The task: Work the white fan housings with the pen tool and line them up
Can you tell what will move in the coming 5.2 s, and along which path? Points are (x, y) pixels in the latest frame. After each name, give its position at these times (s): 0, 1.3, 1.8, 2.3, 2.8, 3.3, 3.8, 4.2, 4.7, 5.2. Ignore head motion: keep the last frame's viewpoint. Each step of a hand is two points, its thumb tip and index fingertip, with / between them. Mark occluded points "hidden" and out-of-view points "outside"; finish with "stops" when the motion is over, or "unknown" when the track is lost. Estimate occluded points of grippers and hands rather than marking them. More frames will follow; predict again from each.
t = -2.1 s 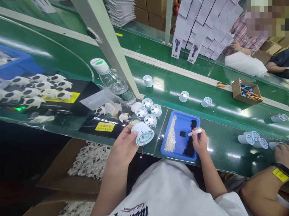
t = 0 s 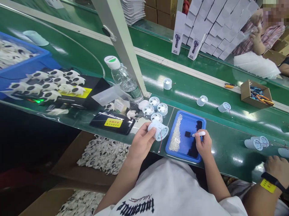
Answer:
white pen tool: (199, 134) (201, 150) (180, 148) (201, 142) (216, 138) (200, 124) (201, 127) (201, 126) (202, 128) (205, 130)
white fan housing: (158, 130) (169, 138) (167, 138) (190, 109) (198, 99) (201, 100) (207, 102) stops
white fan housing: (202, 101) (202, 101) (202, 101) (202, 101) (202, 101) (219, 93) (149, 109) (148, 115) (145, 119) (146, 119)
left hand: (158, 127)/(156, 127) (168, 134)/(163, 134) (166, 134)/(159, 141) unknown
right hand: (196, 133)/(196, 134) (199, 150)/(203, 147) (180, 152)/(178, 154) (185, 164)/(175, 164) (215, 141)/(213, 137) (200, 121)/(198, 123) (198, 124)/(199, 128) (198, 125)/(198, 127) (200, 126)/(200, 127) (203, 128)/(202, 130)

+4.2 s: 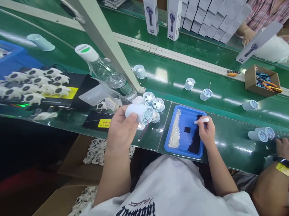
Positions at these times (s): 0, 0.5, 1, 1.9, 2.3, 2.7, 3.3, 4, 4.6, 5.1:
white pen tool: (202, 121) (203, 122) (206, 124) (205, 125) (206, 125) (200, 127) (206, 125) (207, 124) (210, 140) (211, 144)
white fan housing: (139, 113) (137, 119) (138, 119) (143, 120) (144, 120) (153, 120) (155, 121) (162, 119) (164, 128) (183, 126)
left hand: (138, 113)/(132, 115) (134, 117)/(130, 119) (138, 117)/(131, 119) (143, 117)/(138, 115) (142, 117)/(138, 115) (148, 118)/(146, 114) (149, 119)/(150, 115) (165, 122)/(159, 119) (161, 129)/(160, 124) (180, 126)/(178, 122)
right hand: (199, 120)/(199, 121) (200, 120)/(200, 121) (204, 122)/(203, 124) (202, 124)/(202, 126) (204, 123)/(204, 126) (200, 125)/(200, 125) (204, 123)/(203, 124) (207, 123)/(206, 124) (211, 142)/(215, 137) (207, 145)/(213, 141)

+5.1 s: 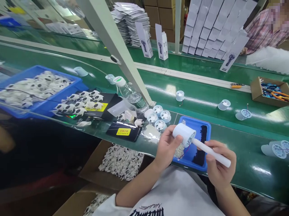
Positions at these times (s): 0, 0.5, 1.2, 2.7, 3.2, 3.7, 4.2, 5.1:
white pen tool: (210, 152) (219, 146) (227, 141) (195, 133) (195, 133) (208, 133) (209, 135) (204, 146)
white fan housing: (184, 134) (201, 167) (218, 109) stops
white fan housing: (224, 105) (224, 105) (233, 107) (148, 124) (145, 125) (149, 127) (151, 127) (174, 131)
left hand: (181, 133)/(180, 130) (186, 176)/(184, 155) (234, 112)/(236, 111) (142, 121)/(140, 122) (140, 123)/(138, 125) (143, 124)/(144, 123) (146, 125)/(147, 123) (173, 129)/(175, 128)
right hand: (207, 153)/(212, 149) (193, 181)/(185, 185) (226, 145)/(226, 144) (191, 132)/(192, 132) (191, 132)/(192, 133) (204, 132)/(204, 132) (205, 134)/(207, 135) (204, 149)/(209, 145)

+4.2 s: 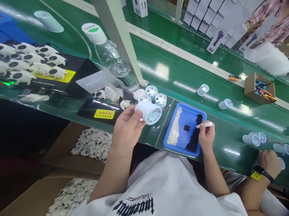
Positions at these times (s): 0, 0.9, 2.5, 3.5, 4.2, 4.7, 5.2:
white pen tool: (205, 125) (207, 138) hidden (206, 133) (209, 131) (192, 120) (191, 123)
white fan housing: (149, 112) (182, 124) hidden (214, 100) (214, 97) stops
white fan housing: (203, 90) (203, 90) (203, 90) (203, 90) (241, 93) (166, 111) (139, 122)
left hand: (142, 109)/(142, 107) (177, 118)/(176, 116) (196, 139)/(183, 144) (197, 107)/(199, 96) (227, 96)/(226, 96) (156, 107)/(152, 105) (135, 115)/(131, 115)
right hand: (202, 124)/(202, 124) (207, 141)/(212, 137) (199, 175)/(178, 178) (211, 135)/(195, 135) (207, 130)/(208, 132) (193, 119)/(190, 119) (188, 121)/(189, 122)

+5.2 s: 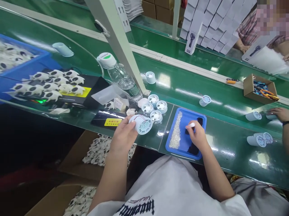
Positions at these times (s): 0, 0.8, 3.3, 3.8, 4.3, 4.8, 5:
white pen tool: (191, 125) (204, 129) hidden (180, 146) (205, 152) (204, 136) (198, 125)
white fan housing: (141, 124) (141, 125) hidden hidden (231, 100) (216, 97) (216, 97)
white fan housing: (150, 77) (150, 77) (150, 77) (150, 77) (150, 77) (182, 91) (196, 87)
right hand: (187, 123)/(189, 124) (201, 128)/(201, 128) unknown

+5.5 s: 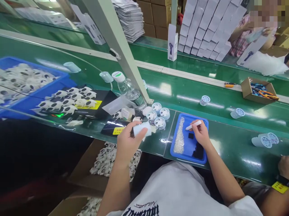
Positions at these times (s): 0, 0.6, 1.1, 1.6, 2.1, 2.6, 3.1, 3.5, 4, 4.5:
white pen tool: (194, 125) (192, 125) (194, 125) (197, 125) (197, 127) (207, 130) (203, 128) (201, 128) (204, 130) (198, 131)
white fan housing: (142, 130) (138, 133) (136, 134) (135, 135) (141, 136) (141, 136) (144, 138) (144, 137) (144, 137) (148, 133)
left hand: (145, 128)/(142, 125) (141, 131)/(134, 128) (141, 132)/(131, 129) (140, 134)/(121, 134) (144, 135)/(134, 135) (140, 133)/(140, 127) (142, 135)/(143, 133) (141, 135)/(142, 133) (142, 134)/(141, 132) (143, 131)/(145, 129)
right hand: (192, 123)/(192, 124) (191, 123)/(190, 124) (191, 123)/(192, 125) (193, 126)/(194, 127) (195, 126)/(195, 126) (204, 128)/(204, 129) (202, 128)/(201, 127) (199, 128)/(198, 128) (202, 129)/(201, 130) (196, 130)/(195, 130)

